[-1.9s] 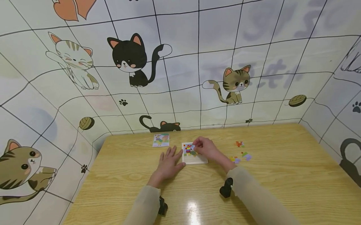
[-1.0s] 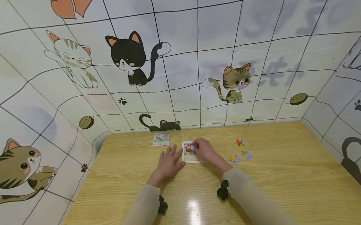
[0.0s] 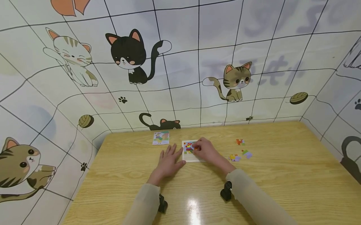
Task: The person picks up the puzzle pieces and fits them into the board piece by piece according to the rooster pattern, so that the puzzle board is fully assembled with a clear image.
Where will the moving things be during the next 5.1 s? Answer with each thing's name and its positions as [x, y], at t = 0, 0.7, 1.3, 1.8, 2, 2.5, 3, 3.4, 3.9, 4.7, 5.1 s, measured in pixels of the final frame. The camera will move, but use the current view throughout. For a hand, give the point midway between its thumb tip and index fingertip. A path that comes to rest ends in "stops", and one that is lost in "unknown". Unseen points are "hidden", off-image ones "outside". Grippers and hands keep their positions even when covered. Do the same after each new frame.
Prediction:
orange rooster tail puzzle piece: [240, 142] [240, 142] [240, 142] [240, 142] [240, 142] [239, 141] [240, 141] [235, 140] [215, 141] [200, 147] [199, 147]
right hand: [195, 150] [195, 147] [224, 136] [243, 136] [245, 139] [244, 141] [244, 141] [239, 141] [220, 140] [205, 148] [205, 148]

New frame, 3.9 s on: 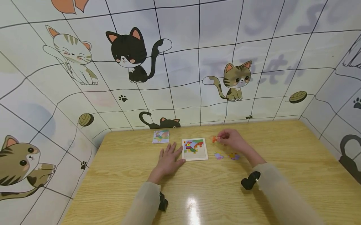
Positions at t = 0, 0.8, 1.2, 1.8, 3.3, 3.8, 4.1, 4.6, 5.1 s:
orange rooster tail puzzle piece: [215, 139] [200, 146] stops
right hand: [220, 139] [205, 146] [205, 147] [204, 147] [205, 141] [220, 145] [220, 152] stops

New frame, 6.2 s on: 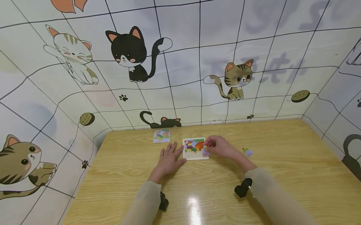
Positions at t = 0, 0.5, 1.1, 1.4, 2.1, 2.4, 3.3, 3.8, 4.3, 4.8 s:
lavender corner puzzle piece: [206, 153] [193, 153] [190, 154] stops
right hand: [207, 148] [195, 150] [192, 152] [191, 152] [190, 153] [190, 153] [190, 152] [190, 152] [190, 154] [194, 150]

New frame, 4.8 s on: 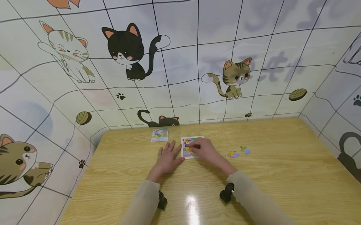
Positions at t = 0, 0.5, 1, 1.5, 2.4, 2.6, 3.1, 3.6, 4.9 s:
yellow and lavender puzzle piece: [233, 154] [233, 154] [233, 154] [232, 153] [227, 155] [221, 155] [200, 152] [195, 152] [192, 152]
right hand: [192, 149] [226, 145] [235, 152] [235, 154] [229, 154] [221, 154] [200, 150] [196, 151] [194, 152]

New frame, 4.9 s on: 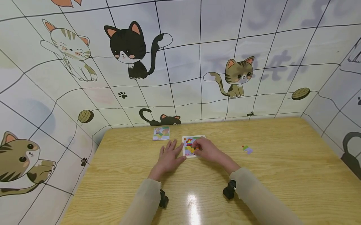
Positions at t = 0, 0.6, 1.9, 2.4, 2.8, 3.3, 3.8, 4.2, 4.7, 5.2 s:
right hand: [196, 151] [196, 152] [195, 152] [196, 152] [200, 147] [229, 141] [245, 144] [248, 148] stops

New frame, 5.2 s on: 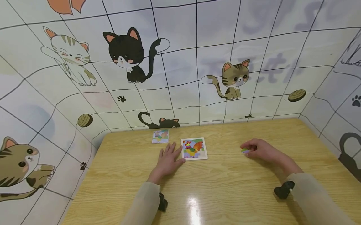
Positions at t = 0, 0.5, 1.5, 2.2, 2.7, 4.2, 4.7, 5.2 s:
green and lavender puzzle piece: [246, 151] [246, 150] [208, 153] [201, 152] stops
right hand: [245, 151] [246, 150] [211, 149] [203, 150] [203, 151] [204, 153] stops

